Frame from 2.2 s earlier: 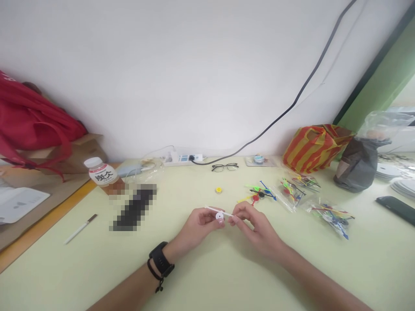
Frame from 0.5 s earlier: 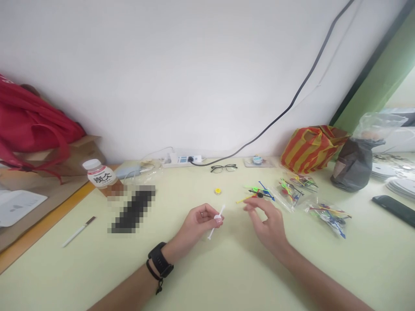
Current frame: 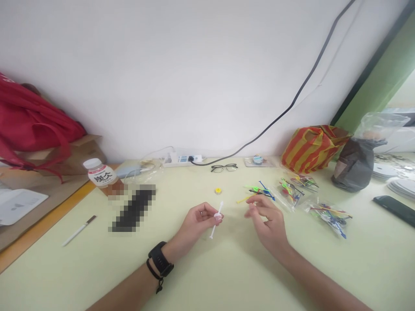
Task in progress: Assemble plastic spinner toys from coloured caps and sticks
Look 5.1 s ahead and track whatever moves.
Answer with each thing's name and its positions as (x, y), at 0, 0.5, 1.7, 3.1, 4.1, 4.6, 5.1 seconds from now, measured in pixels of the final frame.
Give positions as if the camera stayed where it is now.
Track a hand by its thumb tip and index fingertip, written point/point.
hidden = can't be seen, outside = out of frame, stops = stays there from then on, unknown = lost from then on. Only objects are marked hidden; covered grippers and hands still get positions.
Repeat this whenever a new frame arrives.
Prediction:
white plastic spinner: (218, 217) (217, 218) (218, 218) (223, 226) (226, 221) stops
left hand: (222, 218)/(217, 219) (221, 217)/(212, 218) (221, 217)/(218, 217) (221, 231)/(225, 221) (225, 222)/(224, 218) stops
right hand: (252, 208)/(245, 217) (262, 214)/(248, 208) (248, 224)/(238, 228) (232, 218)/(230, 218) (236, 218)/(236, 224) (230, 223)/(232, 220) (234, 226)/(230, 201)

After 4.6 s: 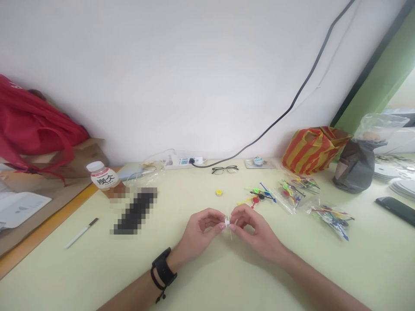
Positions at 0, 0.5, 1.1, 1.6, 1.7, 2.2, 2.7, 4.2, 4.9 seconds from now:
white plastic spinner: (228, 222) (227, 223) (228, 223) (226, 221) (225, 220) (227, 224) (227, 225) (254, 208) (260, 206)
yellow arrow stick: (244, 202) (244, 202) (244, 202) (244, 202) (244, 202) (244, 202) (244, 202) (244, 202) (234, 211)
left hand: (226, 225)/(226, 221) (227, 226)/(226, 219) (227, 226)/(226, 221) (225, 224)/(223, 218) (225, 223)/(222, 218) (227, 226)/(226, 222) (222, 215)/(222, 225) (223, 214)/(221, 223) (222, 226)/(226, 224)
right hand: (231, 224)/(233, 221) (235, 227)/(230, 203) (231, 227)/(234, 225) (231, 226)/(229, 218) (232, 223)/(241, 240) (230, 225)/(232, 227) (234, 231)/(235, 235) (254, 209)/(249, 208) (235, 240)/(220, 229)

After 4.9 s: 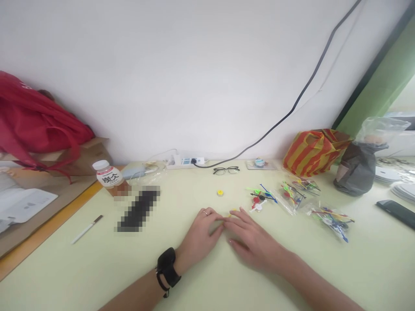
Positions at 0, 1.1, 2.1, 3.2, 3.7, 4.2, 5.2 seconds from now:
yellow round cap: (220, 193) (220, 193) (220, 193) (220, 193) (222, 221) (225, 219) (227, 222)
yellow arrow stick: (235, 211) (221, 232) (233, 204) (232, 205) (228, 222) (222, 222) (229, 224)
left hand: (222, 225)/(226, 223) (228, 239)/(227, 236) (213, 213)/(213, 204) (215, 216)/(215, 205) (222, 225)/(223, 221) (230, 232)/(229, 221) (226, 229)/(233, 224)
right hand: (235, 240)/(220, 228) (235, 233)/(234, 239) (233, 223)/(230, 207) (234, 217)/(238, 221) (234, 223)/(254, 232) (231, 231)/(245, 243) (233, 225)/(236, 232)

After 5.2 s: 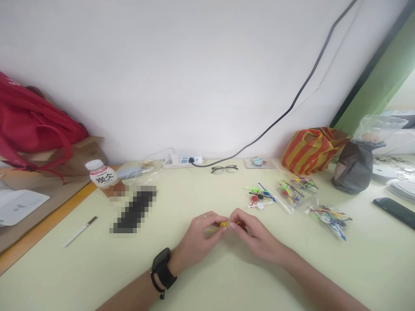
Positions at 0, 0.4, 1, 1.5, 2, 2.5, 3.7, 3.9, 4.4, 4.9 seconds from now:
white plastic spinner: (260, 205) (260, 205) (260, 205) (260, 205) hidden hidden (242, 227) (239, 227) (235, 233) (241, 227)
yellow round cap: (224, 225) (224, 230) (226, 221) (222, 216) (215, 207) (208, 201) (220, 219) (219, 221) (218, 224) (217, 224)
yellow arrow stick: (228, 225) (227, 228) (228, 228) (222, 217) (215, 206) (208, 201) (216, 218) (215, 222) stops
bunch of coloured spinners: (259, 194) (259, 194) (259, 194) (259, 194) (256, 197) (238, 212) (232, 220) (231, 220) (227, 223) (229, 223)
left hand: (225, 229)/(232, 224) (224, 234)/(229, 232) (225, 224)/(224, 218) (222, 218)/(219, 214) (212, 206)/(214, 201) (206, 202)/(206, 195) (217, 215)/(217, 217) (226, 230)/(224, 210) (228, 239)/(229, 213) (226, 232)/(229, 216)
right hand: (231, 226)/(235, 233) (234, 222)/(232, 226) (238, 216)/(232, 211) (238, 212)/(248, 231) (252, 202)/(249, 191) (241, 217)/(236, 215) (233, 236)/(229, 204) (233, 233)/(227, 207) (233, 239)/(224, 208) (237, 230)/(227, 220)

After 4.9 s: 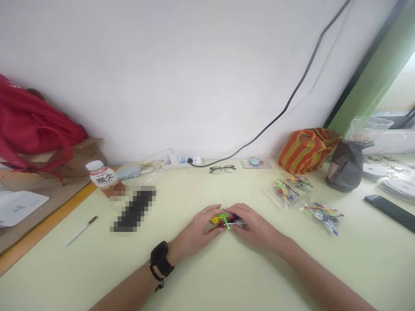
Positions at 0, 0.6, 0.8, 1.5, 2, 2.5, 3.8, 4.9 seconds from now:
empty clear plastic bag: hidden hidden hidden hidden hidden hidden (273, 175) (228, 186)
left hand: (223, 230)/(227, 215) (223, 230)/(225, 206) (223, 231)/(227, 209) (223, 232)/(225, 215) (222, 228)/(226, 218) (223, 234)/(226, 217) (209, 190)/(211, 180) (216, 172)/(214, 178)
right hand: (234, 227)/(225, 218) (229, 227)/(224, 212) (231, 225)/(223, 217) (231, 226)/(229, 220) (229, 228)/(223, 220) (227, 232)/(223, 219) (271, 162)/(270, 157) (235, 169)/(233, 168)

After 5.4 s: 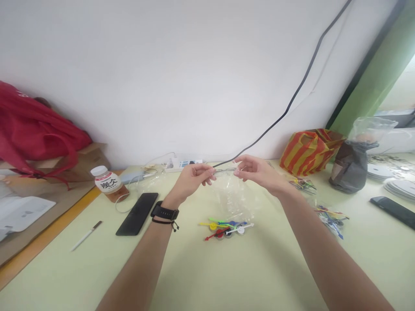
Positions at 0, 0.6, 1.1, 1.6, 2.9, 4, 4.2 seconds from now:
empty clear plastic bag: (233, 194) (233, 194) (220, 174) (223, 171) (224, 174) (219, 176) (213, 175)
left hand: (216, 170)/(215, 175) (217, 174)/(216, 172) (205, 161)/(206, 166) (203, 167)/(202, 170) (210, 169)/(207, 163) (206, 161)/(221, 166) (205, 168)/(220, 172)
right hand: (235, 174)/(233, 165) (231, 171)/(232, 173) (232, 177)/(230, 174) (239, 169)/(241, 171) (233, 170)/(245, 171) (242, 190)/(218, 175) (231, 210)/(214, 192)

